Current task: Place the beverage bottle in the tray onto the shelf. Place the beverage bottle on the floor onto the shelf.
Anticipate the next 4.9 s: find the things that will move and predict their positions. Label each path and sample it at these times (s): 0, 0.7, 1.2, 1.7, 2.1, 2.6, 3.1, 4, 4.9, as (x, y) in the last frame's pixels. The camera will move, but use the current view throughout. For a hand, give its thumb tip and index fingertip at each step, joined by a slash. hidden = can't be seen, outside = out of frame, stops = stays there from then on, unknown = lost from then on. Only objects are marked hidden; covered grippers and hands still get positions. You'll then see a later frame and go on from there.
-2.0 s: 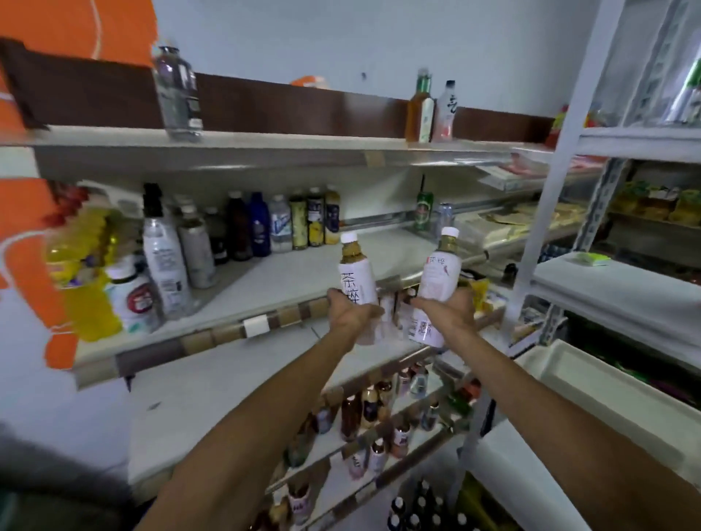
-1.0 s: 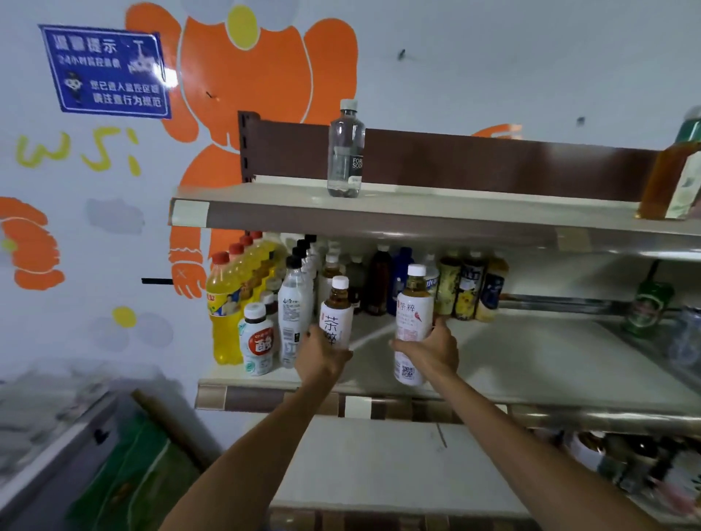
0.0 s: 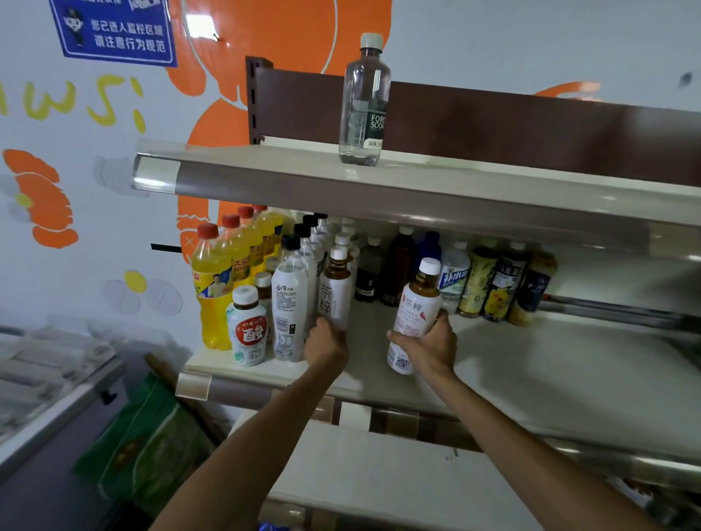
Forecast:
white-label tea bottle with pink print: (415, 316) (323, 316) (317, 313) (318, 315) hidden hidden hidden hidden hidden
left hand: (343, 332)/(328, 328) (301, 370)/(296, 367) (304, 377)/(297, 387) (336, 504)/(323, 506) outside outside outside outside outside
right hand: (389, 333)/(421, 317) (304, 337)/(339, 317) (304, 352)/(340, 321) (378, 418)/(397, 404) outside outside outside outside outside

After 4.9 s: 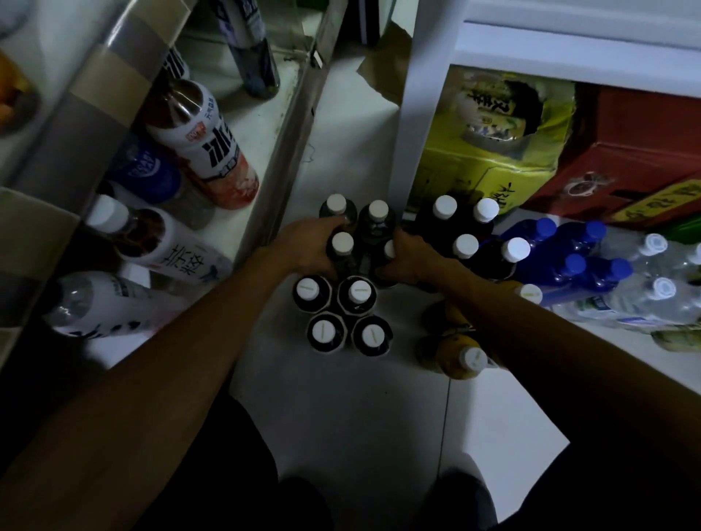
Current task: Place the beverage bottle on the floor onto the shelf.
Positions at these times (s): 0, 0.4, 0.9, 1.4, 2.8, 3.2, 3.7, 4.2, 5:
clear Forest Soda bottle: (343, 253) (298, 159) (264, 183) (269, 158) (438, 410) hidden hidden hidden hidden
clear Forest Soda bottle: (387, 258) (388, 261) (386, 265) (419, 225) (536, 368) hidden hidden hidden hidden
left hand: (339, 279)/(345, 235) (307, 173)/(292, 121) (244, 115)/(289, 125) (229, 98)/(295, 121) (432, 261)/(436, 289) unknown
right hand: (372, 271)/(388, 231) (380, 276)/(393, 241) (377, 278)/(392, 236) (431, 226)/(428, 177) (528, 255)/(449, 289) unknown

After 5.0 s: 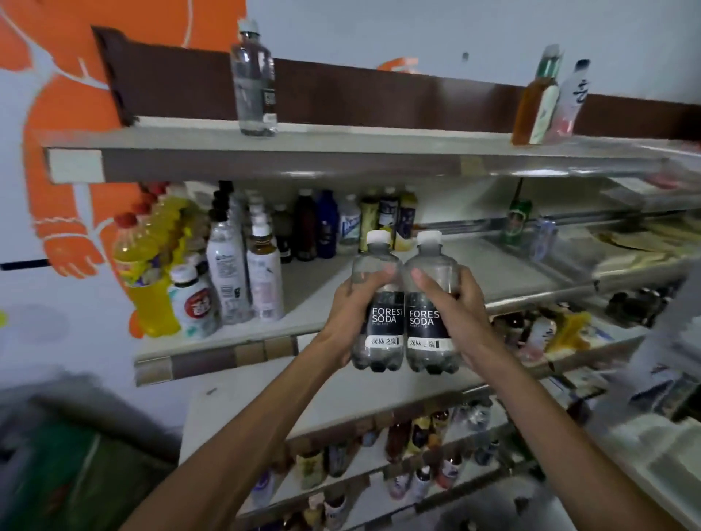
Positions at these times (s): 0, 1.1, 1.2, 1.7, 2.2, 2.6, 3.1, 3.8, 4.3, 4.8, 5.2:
clear Forest Soda bottle: (378, 304) (317, 256) (309, 252) (303, 251) (283, 243) (285, 242) (287, 240) (287, 240) (287, 240) (287, 240) hidden
clear Forest Soda bottle: (432, 304) (386, 253) (386, 250) (379, 239) (391, 237) (368, 237) (294, 250) (290, 255) stops
left hand: (399, 273)/(389, 282) (334, 258)/(304, 250) (325, 254)/(307, 254) (316, 273)/(306, 278) (300, 264)/(280, 262) (299, 262)/(288, 264) (310, 311)/(299, 311) (314, 312)/(298, 319) (326, 304)/(317, 302) (439, 395)/(433, 373) (524, 493)/(508, 463)
right hand: (412, 272)/(426, 266) (366, 247)/(385, 229) (366, 244)/(384, 226) (362, 236)/(371, 221) (375, 235)/(385, 219) (351, 235)/(361, 219) (278, 248)/(290, 232) (288, 285)/(299, 262) (340, 297)/(343, 283) (467, 407)/(470, 384) (575, 528)/(575, 493)

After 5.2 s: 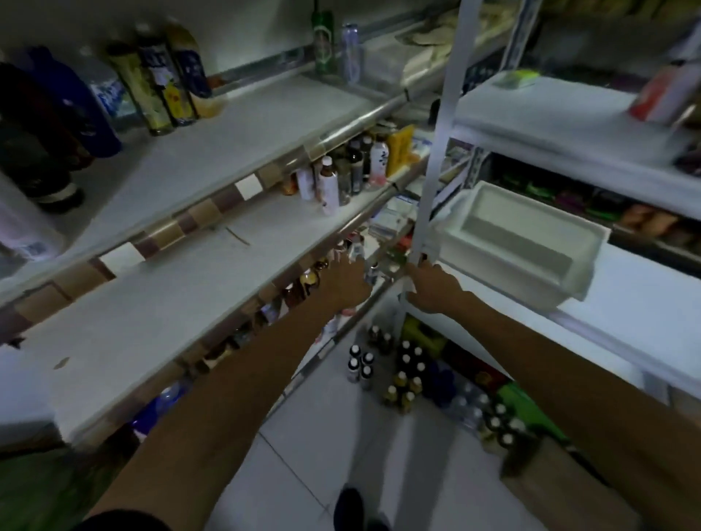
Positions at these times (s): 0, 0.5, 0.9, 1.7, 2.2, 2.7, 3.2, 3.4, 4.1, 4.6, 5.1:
clear Forest Soda bottle: (373, 336) (373, 336) (373, 336) (373, 336) (376, 336) (369, 313) (363, 313) (364, 314) (363, 323) (361, 284) (350, 196)
clear Forest Soda bottle: (386, 343) (386, 343) (386, 343) (386, 343) (385, 343) (384, 343) (378, 324) (382, 319) (385, 326) (388, 288) (384, 199)
left hand: (369, 286)/(356, 272) (365, 311)/(358, 305) (375, 298)/(369, 296) (366, 339)/(360, 336) (376, 342)/(373, 332) (373, 314)/(369, 306) (363, 302)/(363, 302) (365, 302)/(367, 304) (360, 309)/(368, 315) (353, 263)/(360, 274) (337, 170)/(355, 186)
right hand: (406, 290)/(404, 267) (410, 312)/(414, 300) (408, 306)/(410, 298) (388, 346)/(389, 334) (386, 343)/(387, 337) (384, 342)/(386, 336) (375, 325)/(381, 315) (383, 316)/(382, 309) (390, 311)/(376, 317) (391, 270)/(377, 276) (377, 175)/(366, 190)

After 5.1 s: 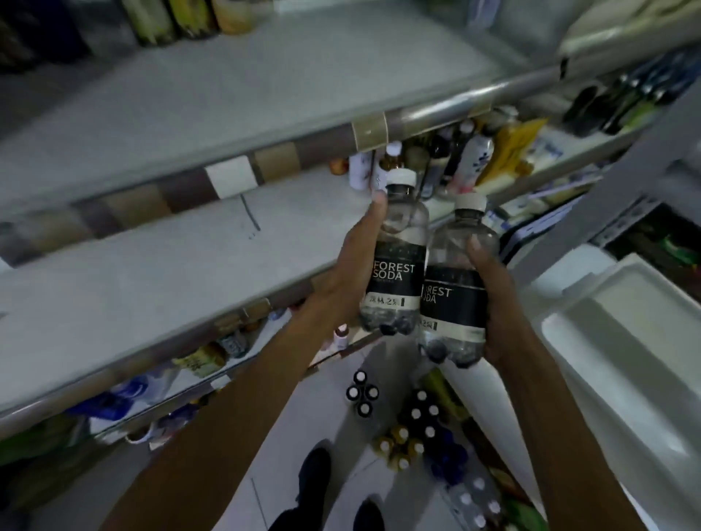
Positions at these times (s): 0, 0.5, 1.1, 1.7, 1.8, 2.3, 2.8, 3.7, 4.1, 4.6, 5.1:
clear Forest Soda bottle: (394, 256) (217, 25) outside outside outside outside outside outside stops
clear Forest Soda bottle: (457, 282) (443, 68) outside outside outside outside outside outside outside outside outside
left hand: (388, 196)/(414, 227) outside unknown
right hand: (461, 245)/(431, 243) outside unknown

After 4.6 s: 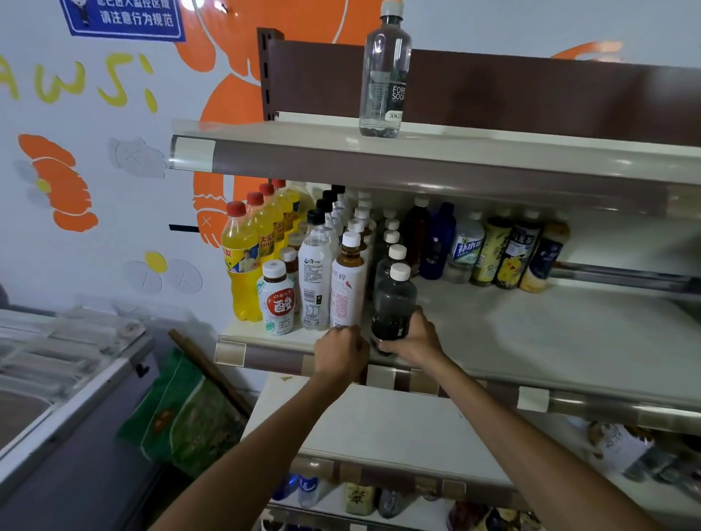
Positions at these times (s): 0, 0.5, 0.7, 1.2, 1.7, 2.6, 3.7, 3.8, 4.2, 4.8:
left hand: (364, 336)/(356, 336) (370, 349)/(357, 343) (372, 352)/(362, 343) (417, 392)/(416, 366) (482, 523)/(481, 492) outside outside outside outside outside
right hand: (376, 347)/(401, 315) (382, 356)/(407, 322) (396, 354)/(411, 332) (474, 445)/(474, 411) outside outside outside outside outside outside

